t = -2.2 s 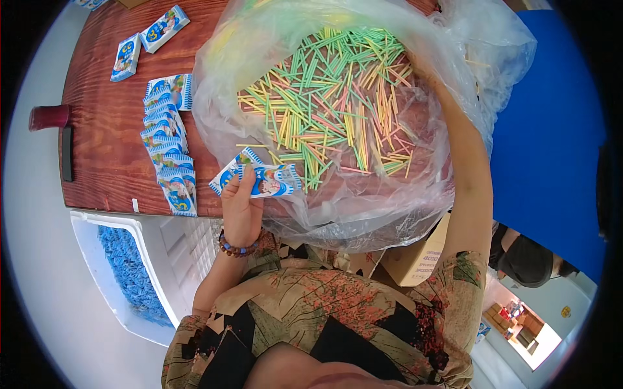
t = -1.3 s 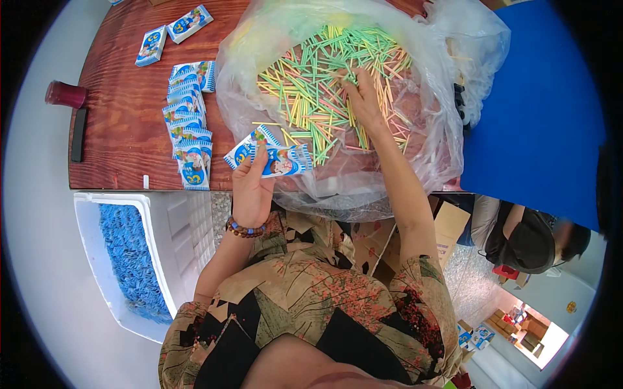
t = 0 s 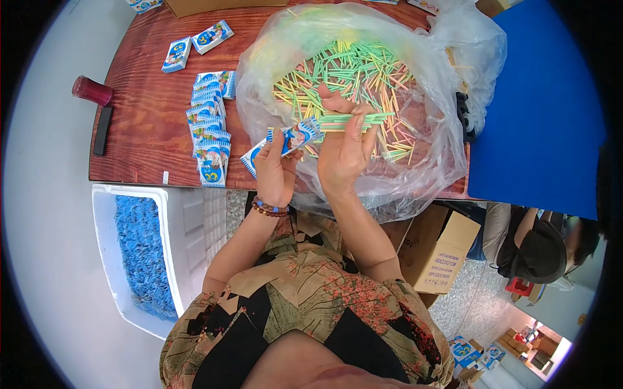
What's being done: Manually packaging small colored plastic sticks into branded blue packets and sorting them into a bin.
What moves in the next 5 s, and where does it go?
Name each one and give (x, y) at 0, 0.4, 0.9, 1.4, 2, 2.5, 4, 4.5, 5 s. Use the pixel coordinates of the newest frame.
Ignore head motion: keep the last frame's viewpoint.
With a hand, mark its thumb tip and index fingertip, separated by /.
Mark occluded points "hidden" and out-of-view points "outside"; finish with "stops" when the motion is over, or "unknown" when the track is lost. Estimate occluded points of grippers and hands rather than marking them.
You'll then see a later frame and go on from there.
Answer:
blue and white branded packet: (295, 137) (294, 137) (290, 129) (299, 131) (217, 160) (215, 145) hidden hidden hidden
bunch of green plastic sticks: (352, 122) (332, 124) hidden hidden hidden hidden hidden hidden hidden
batch of filled blue packets: (208, 131) (208, 131) (208, 131) (208, 131) (208, 131) (207, 118) (195, 140) (195, 144) (194, 150)
left hand: (276, 131)/(288, 134) (279, 132)/(291, 131) (273, 132)/(288, 126) (284, 139)/(288, 125) (233, 164)/(188, 153) (230, 148)/(191, 139) (222, 143)/(187, 132) (223, 148)/(188, 137) (224, 156)/(179, 140)
right hand: (359, 117)/(350, 109) (331, 122)/(321, 115) (363, 108)/(344, 95) (303, 134)/(303, 130) (221, 159)/(231, 151) (228, 126)/(230, 124) (202, 121)/(201, 120) (201, 143)/(200, 126) (208, 159)/(199, 130)

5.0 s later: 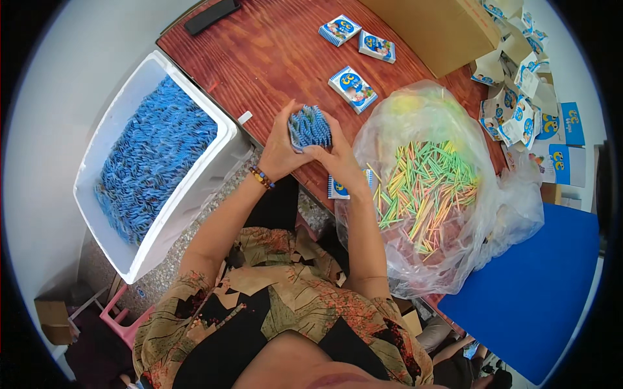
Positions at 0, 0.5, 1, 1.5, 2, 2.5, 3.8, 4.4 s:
batch of filled blue packets: (310, 128) (303, 127) (320, 127) (318, 120) (320, 120) (286, 108) (125, 235) (129, 243)
left hand: (318, 152)/(295, 102) (318, 150)/(299, 108) (332, 152)/(301, 97) (330, 151)/(303, 97) (133, 227)/(126, 218) (163, 243)/(154, 248) (145, 231)/(141, 230) (146, 231)/(140, 229)
right hand: (310, 145)/(320, 114) (311, 143)/(317, 116) (328, 136)/(350, 115) (330, 135)/(345, 109) (337, 123)/(350, 105) (303, 114)/(311, 84) (155, 232)/(149, 215) (163, 239)/(150, 231)

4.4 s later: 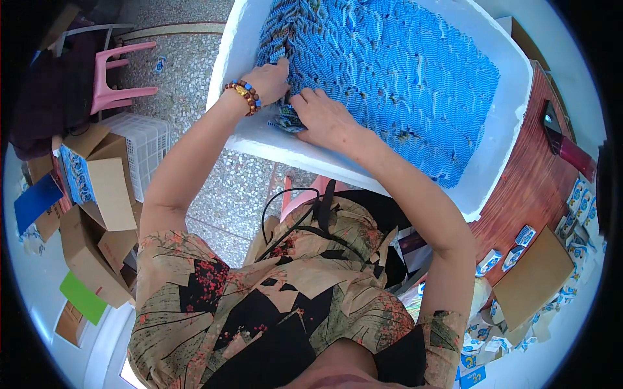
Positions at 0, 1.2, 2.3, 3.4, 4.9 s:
blue and white branded packet: (428, 285) (428, 285) (428, 285) (428, 285) (440, 299)
left hand: (285, 85)/(277, 70) (272, 111)/(277, 92) (265, 119)/(270, 101) (471, 243)/(479, 241) (444, 295)/(444, 293)
right hand: (303, 132)/(299, 105) (304, 119)/(309, 114) (294, 119)/(303, 116) (417, 263)/(423, 257) (434, 300)/(436, 298)

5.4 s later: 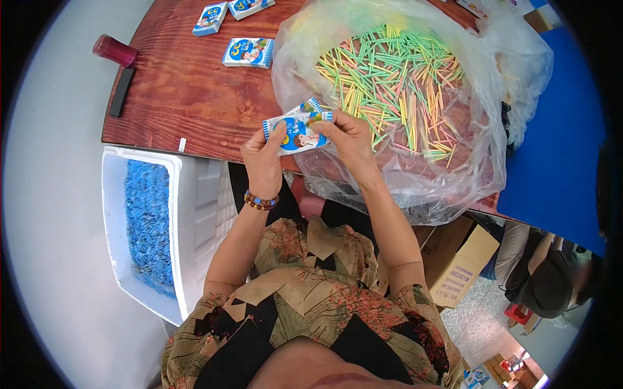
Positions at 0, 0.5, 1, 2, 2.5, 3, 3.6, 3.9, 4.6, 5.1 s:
blue and white branded packet: (299, 132) (302, 131) (316, 142) (290, 142) (287, 139) (292, 139) (286, 144) (288, 145) (317, 129) (329, 118)
bunch of yellow plastic sticks: hidden hidden hidden hidden hidden hidden (404, 20) (416, 20) (406, 65) (389, 103)
left hand: (280, 125)/(286, 122) (274, 125)/(290, 124) (298, 129)/(309, 127) (269, 136)/(281, 131) (266, 134)/(278, 133) (269, 132)/(281, 131) (264, 140)/(274, 137) (266, 140)/(277, 137) (293, 125)/(306, 125) (304, 114)/(317, 115)
right hand: (315, 126)/(312, 127) (334, 141)/(335, 121) (324, 162)/(316, 143) (398, 58)/(398, 57) (399, 7)/(400, 3) (392, 22)/(396, 23) (401, 23)/(406, 24) (409, 25)/(407, 26) (397, 60)/(384, 61) (391, 98)/(378, 92)

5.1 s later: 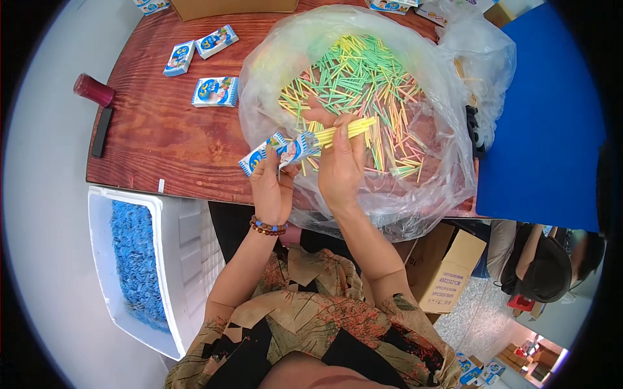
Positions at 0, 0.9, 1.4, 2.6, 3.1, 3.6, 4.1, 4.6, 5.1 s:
blue and white branded packet: (293, 151) (289, 127) (253, 117) (215, 108) stops
bunch of yellow plastic sticks: (344, 131) (307, 115) hidden hidden hidden hidden hidden hidden hidden
blue and white branded packet: (260, 156) (260, 156) (260, 156) (267, 158) (267, 169) (275, 167) (272, 163) (266, 164) (269, 173)
left hand: (269, 150)/(281, 149) (271, 135)/(284, 123) (241, 135)/(253, 119) (252, 157)/(242, 156) (251, 164)/(246, 154) (260, 163)/(261, 159) (247, 160)/(259, 158) (242, 167)/(254, 166) (245, 173)/(255, 172)
right hand: (345, 127)/(332, 123) (301, 129)/(302, 112) (271, 107)/(267, 108) (300, 141)/(299, 133) (288, 153)/(281, 147) (285, 162)/(283, 159) (313, 154)/(306, 145) (326, 120)/(322, 117) (362, 41)/(368, 44)

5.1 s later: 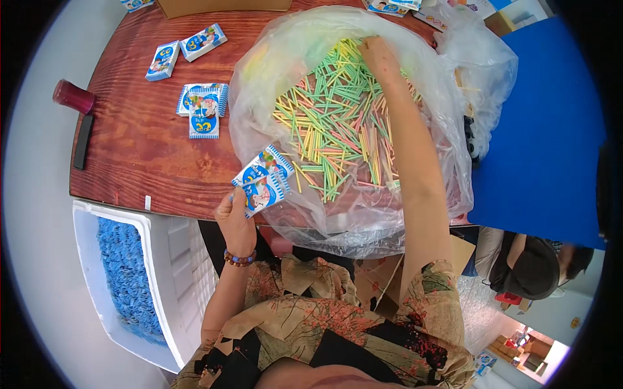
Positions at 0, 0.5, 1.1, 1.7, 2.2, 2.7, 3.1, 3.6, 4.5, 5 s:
blue and white branded packet: (264, 191) (265, 195) (266, 192) (264, 195) (256, 188) (278, 168) (282, 174) (277, 172) (283, 164) (296, 152)
bunch of yellow and green plastic sticks: hidden hidden hidden hidden (372, 57) (349, 127) (339, 155) (324, 157) (314, 146) hidden
left hand: (237, 190)/(248, 187) (242, 191)/(250, 188) (242, 190)/(249, 186) (239, 191)/(247, 187) (235, 186)/(245, 181) (250, 171)/(264, 168) (253, 173)/(268, 168) (251, 171)/(263, 173) (259, 162)/(269, 160) (271, 149)/(280, 146)
right hand: (361, 45)/(366, 48) (352, 46)/(354, 46) (361, 48)/(364, 51) (357, 52)/(358, 52) (366, 62)/(362, 66) (340, 126)/(327, 123) (336, 150)/(315, 137) (312, 155)/(300, 140) (311, 150)/(297, 124) (330, 132)/(307, 98)

